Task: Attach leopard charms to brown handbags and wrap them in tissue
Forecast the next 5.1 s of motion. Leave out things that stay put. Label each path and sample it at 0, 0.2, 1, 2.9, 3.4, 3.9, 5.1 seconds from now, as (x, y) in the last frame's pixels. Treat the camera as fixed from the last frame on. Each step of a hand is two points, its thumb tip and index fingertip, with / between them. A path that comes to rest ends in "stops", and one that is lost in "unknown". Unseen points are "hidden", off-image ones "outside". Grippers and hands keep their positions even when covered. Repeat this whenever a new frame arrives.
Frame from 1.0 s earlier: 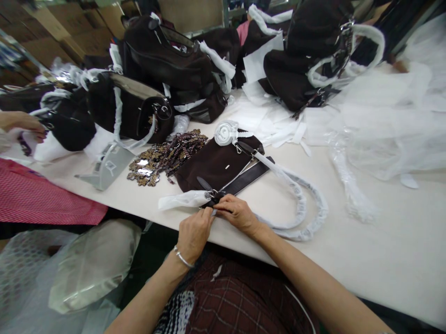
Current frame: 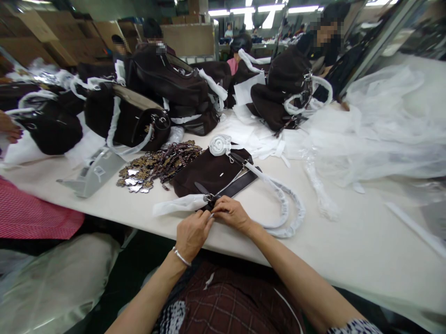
small piece of clear tape: hidden hidden hidden hidden outside outside (212, 216)
right hand: (214, 213)/(212, 213) (213, 212)/(212, 214) (214, 213)/(215, 214) outside outside outside (211, 221)/(214, 222)

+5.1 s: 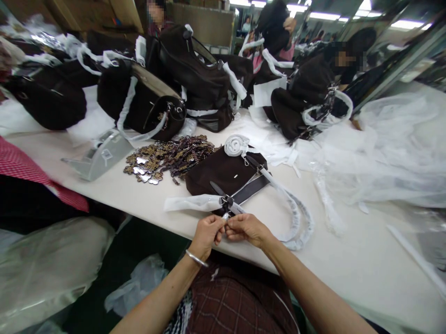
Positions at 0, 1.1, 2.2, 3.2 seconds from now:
left hand: (226, 220)/(223, 226) (225, 225)/(222, 232) (215, 224)/(217, 224) (215, 223)/(217, 227)
right hand: (226, 224)/(228, 225) (226, 208)/(226, 223) (225, 220)/(218, 215) (223, 223)/(227, 228)

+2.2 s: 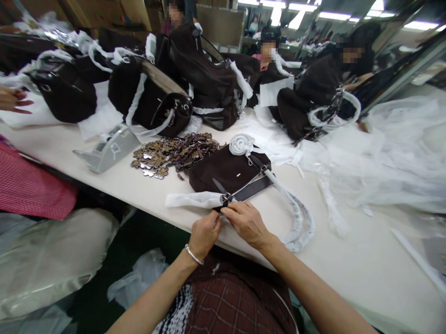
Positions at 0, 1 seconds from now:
right hand: (228, 215)/(222, 210) (226, 218)/(230, 223)

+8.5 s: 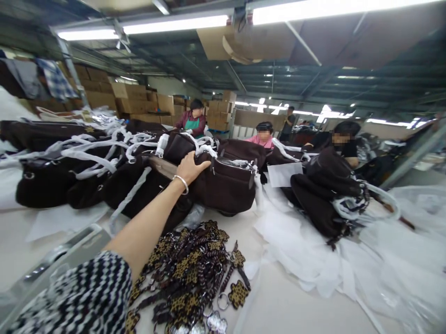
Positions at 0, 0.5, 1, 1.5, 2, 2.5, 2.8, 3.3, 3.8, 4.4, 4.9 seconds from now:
brown handbag with wrapped straps: (222, 184) (231, 185) hidden hidden outside outside outside outside outside hidden hidden
left hand: (206, 162)/(195, 154) (208, 169)/(208, 164) unknown

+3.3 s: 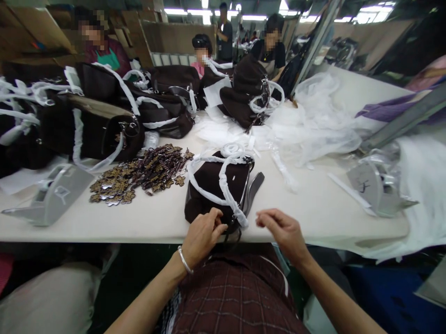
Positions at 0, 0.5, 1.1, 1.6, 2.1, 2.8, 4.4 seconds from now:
left hand: (225, 226)/(223, 221) (223, 229)/(224, 225) (238, 238)/(245, 238) (226, 236)/(229, 227) (227, 220)/(236, 228) (227, 217)/(225, 221) (226, 228)/(225, 230)
right hand: (259, 220)/(257, 218) (238, 221)/(238, 197) (238, 254)/(235, 225) (265, 220)/(257, 224) (224, 266)/(230, 270) (226, 258)/(225, 262) (227, 224)/(224, 222)

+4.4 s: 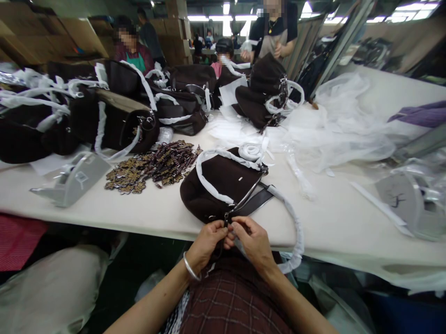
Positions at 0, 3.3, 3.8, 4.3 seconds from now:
white tissue strip: hidden hidden (266, 149) (295, 163)

